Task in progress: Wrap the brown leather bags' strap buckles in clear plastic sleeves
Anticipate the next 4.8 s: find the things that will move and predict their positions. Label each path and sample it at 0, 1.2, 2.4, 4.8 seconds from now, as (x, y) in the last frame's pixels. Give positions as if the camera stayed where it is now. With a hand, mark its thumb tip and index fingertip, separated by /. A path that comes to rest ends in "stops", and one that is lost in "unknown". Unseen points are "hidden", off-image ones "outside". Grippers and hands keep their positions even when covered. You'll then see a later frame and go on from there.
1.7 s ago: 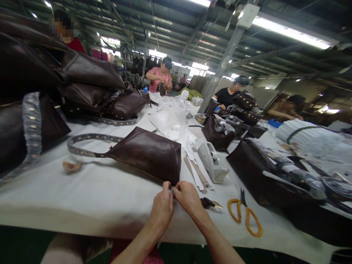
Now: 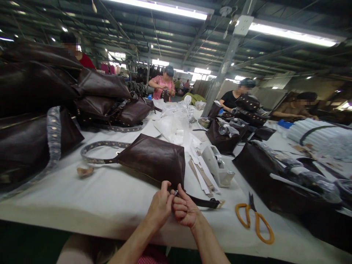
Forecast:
brown leather bag with buckle strap: (156, 161) (156, 161) (155, 163) (141, 164)
narrow plastic zipper-pull wrap: (175, 194) (177, 200) (166, 205) (166, 205)
left hand: (171, 195)/(172, 187) (170, 200)/(174, 200) (126, 198)/(129, 196) (143, 201)/(147, 201)
right hand: (176, 185)/(175, 194) (175, 191)/(180, 197) (199, 214)/(197, 212) (179, 227)/(182, 208)

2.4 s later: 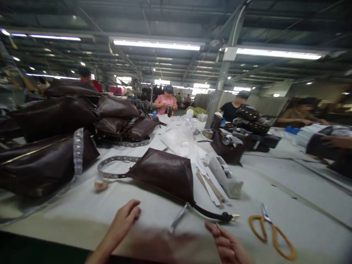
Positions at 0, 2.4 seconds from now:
brown leather bag with buckle strap: (165, 174) (154, 175)
left hand: (141, 208)/(143, 207) (157, 211)/(160, 212)
right hand: (212, 226)/(209, 224) (193, 237)/(194, 218)

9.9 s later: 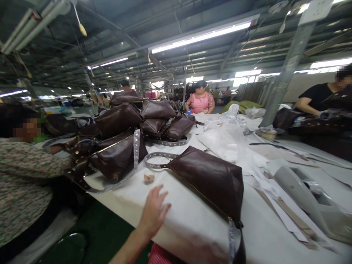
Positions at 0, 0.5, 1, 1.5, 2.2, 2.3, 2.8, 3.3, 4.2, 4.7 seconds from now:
left hand: (169, 207)/(172, 199) (151, 180)/(149, 183) (167, 196)/(162, 208) outside outside outside outside outside outside outside

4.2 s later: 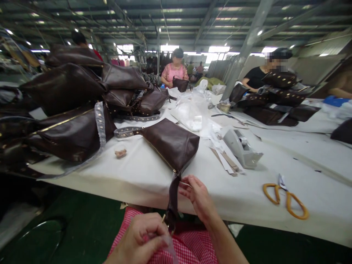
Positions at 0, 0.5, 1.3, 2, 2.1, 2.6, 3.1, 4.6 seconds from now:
brown leather bag with buckle strap: (173, 142) (173, 141) (167, 148) (163, 147) (163, 147) (165, 147) (166, 146) (169, 147)
clear plastic buckle sleeve: (168, 246) (155, 239) (126, 248) (137, 253) (138, 255) (141, 251) (142, 256) (147, 247)
left hand: (169, 238)/(167, 250) (159, 235)/(154, 248) (129, 245)/(123, 247) (140, 243)/(143, 246) (141, 244)/(145, 246) (143, 240)/(148, 243) (149, 239)/(154, 239) (151, 231)/(157, 233)
right hand: (187, 174)/(184, 180) (168, 178)/(161, 187) (158, 210)/(152, 206) (153, 220)/(159, 203) (153, 218)/(159, 203) (155, 220)/(158, 209) (154, 218)/(156, 208) (156, 216)/(158, 207)

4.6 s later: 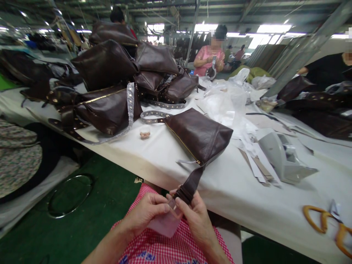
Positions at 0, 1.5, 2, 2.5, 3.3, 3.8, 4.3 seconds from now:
brown leather bag with buckle strap: (199, 136) (204, 135) (209, 136) (209, 136) (211, 136) (213, 136) (215, 136)
clear plastic buckle sleeve: (166, 221) (170, 210) (174, 214) (174, 212) (176, 214) stops
left hand: (172, 209)/(175, 213) (178, 209)/(179, 199) (182, 202)/(183, 191) (182, 196)/(172, 171) (184, 210)/(183, 212) (189, 203)/(186, 208) (188, 193)/(188, 208)
right hand: (178, 198)/(178, 190) (184, 190)/(182, 185) (189, 191)/(186, 186) (191, 190)/(185, 186) (192, 191)/(188, 186) (193, 190)/(191, 183) (197, 190)/(192, 183)

